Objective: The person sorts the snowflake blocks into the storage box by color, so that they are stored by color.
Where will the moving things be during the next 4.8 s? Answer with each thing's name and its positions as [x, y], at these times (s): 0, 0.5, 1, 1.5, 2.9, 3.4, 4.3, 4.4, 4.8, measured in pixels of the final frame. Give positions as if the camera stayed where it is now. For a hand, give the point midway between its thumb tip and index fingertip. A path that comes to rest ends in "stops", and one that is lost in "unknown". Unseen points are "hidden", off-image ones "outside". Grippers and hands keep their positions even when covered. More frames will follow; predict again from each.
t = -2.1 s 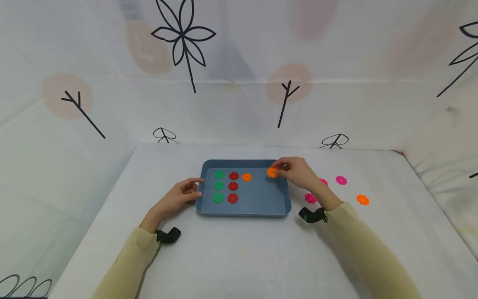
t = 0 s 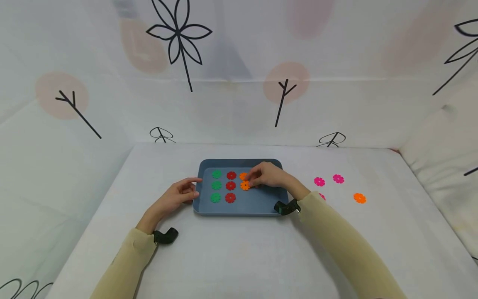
orange snowflake block: [360, 198] [360, 198] [360, 198] [360, 198] [360, 198] [359, 197] [358, 199] [358, 198] [350, 191]
right hand: [254, 183] [254, 184] [261, 172] [301, 167] [367, 197] [367, 198] [367, 197] [367, 195] [359, 188]

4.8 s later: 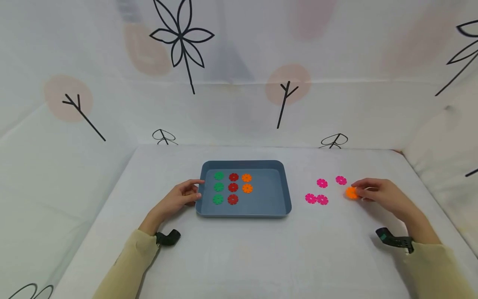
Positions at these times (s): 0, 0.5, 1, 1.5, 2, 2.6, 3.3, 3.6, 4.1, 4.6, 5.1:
orange snowflake block: [353, 193] [328, 188] [305, 182] [284, 180] [266, 185] [253, 189] [249, 196] stops
right hand: [362, 190] [338, 186] [314, 180] [291, 179] [273, 183] [261, 185] [257, 193] stops

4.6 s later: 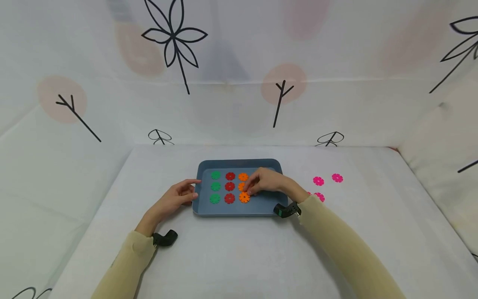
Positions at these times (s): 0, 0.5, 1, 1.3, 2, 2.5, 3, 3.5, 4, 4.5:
right hand: [253, 194] [252, 192] [263, 175] [287, 165] [345, 168] [346, 173] stops

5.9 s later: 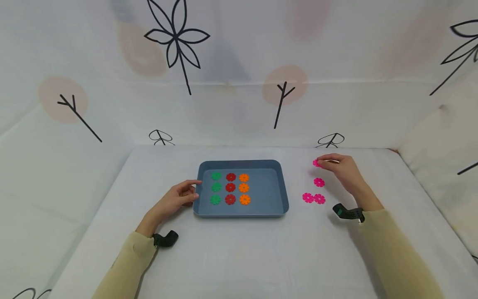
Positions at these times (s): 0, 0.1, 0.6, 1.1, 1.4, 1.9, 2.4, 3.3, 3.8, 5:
pink snowflake block: [317, 163] [312, 162] [284, 161] [264, 167] [258, 169] [257, 172] stops
right hand: [326, 160] [321, 159] [294, 159] [272, 165] [267, 166] [266, 169] [266, 169] [265, 172] [273, 165] [327, 173]

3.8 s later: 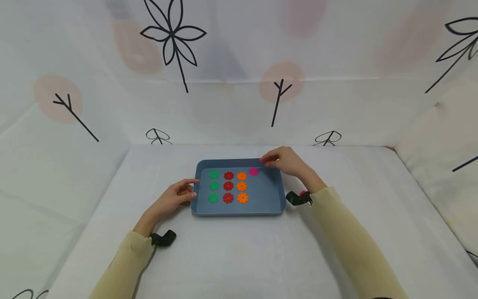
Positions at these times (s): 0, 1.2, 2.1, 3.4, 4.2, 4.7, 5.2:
pink snowflake block: [317, 180] [317, 180] [316, 179] [319, 178] [318, 177] [306, 172] [289, 168]
right hand: [270, 163] [325, 171] [323, 178] [324, 177] [325, 174] [316, 170] [299, 167]

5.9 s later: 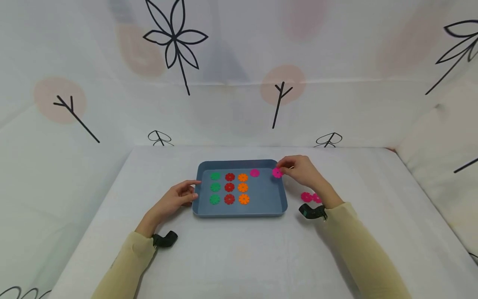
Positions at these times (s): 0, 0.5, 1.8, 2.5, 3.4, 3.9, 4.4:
pink snowflake block: [277, 173] [272, 172] [256, 179] stops
right hand: [285, 170] [279, 169] [265, 175] [264, 177] [264, 176] [265, 171] [290, 166]

